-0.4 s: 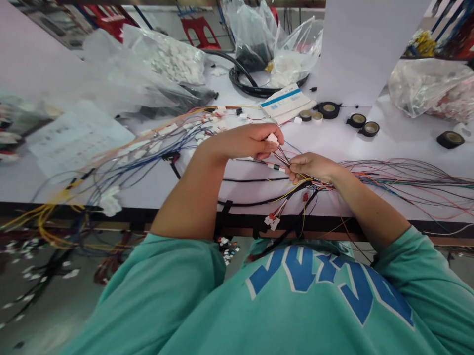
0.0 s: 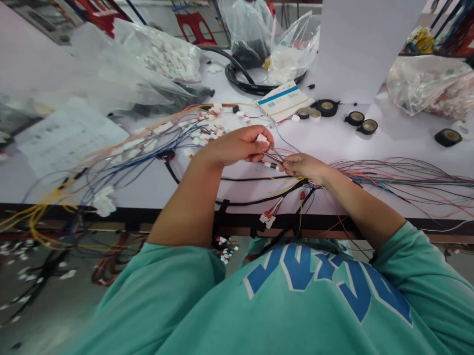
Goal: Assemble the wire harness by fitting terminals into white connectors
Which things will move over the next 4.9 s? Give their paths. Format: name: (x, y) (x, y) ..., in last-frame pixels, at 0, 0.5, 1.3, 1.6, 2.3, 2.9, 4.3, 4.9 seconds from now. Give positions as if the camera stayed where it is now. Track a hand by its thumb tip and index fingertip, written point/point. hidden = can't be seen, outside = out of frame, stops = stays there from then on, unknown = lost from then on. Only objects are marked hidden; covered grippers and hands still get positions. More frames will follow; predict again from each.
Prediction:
left hand: (271, 150)/(271, 148) (262, 168)/(258, 163) (288, 165)/(288, 164) (289, 165)/(296, 148) (307, 155)/(300, 170) (317, 156)/(313, 164) (314, 160)/(309, 163) (316, 159)/(308, 160)
right hand: (281, 163)/(280, 171) (273, 178)/(275, 187) (288, 154)/(292, 160) (284, 156)/(289, 163) (307, 136)/(294, 135) (315, 141)/(301, 129) (324, 143)/(313, 134) (317, 133)/(315, 140)

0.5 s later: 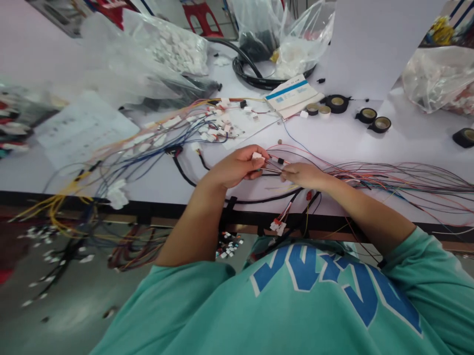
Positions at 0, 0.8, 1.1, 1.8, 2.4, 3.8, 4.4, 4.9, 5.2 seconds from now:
multicolored wire harness with white connectors and black taped branches: (305, 184) (312, 177) (311, 176) (315, 176) (320, 176) (319, 178) stops
left hand: (271, 166)/(266, 160) (296, 163)/(297, 163) (298, 163)/(305, 146) (319, 155)/(310, 169) (328, 155)/(323, 164) (324, 159)/(318, 162) (325, 158)/(317, 159) (321, 163)/(318, 163) (321, 160)/(315, 161)
right hand: (281, 175)/(282, 185) (297, 152)/(301, 159) (293, 154)/(298, 161) (319, 134)/(305, 132) (328, 140)/(313, 127) (336, 141)/(324, 132) (329, 131)/(325, 138) (330, 131)/(326, 136) (341, 124)/(337, 121)

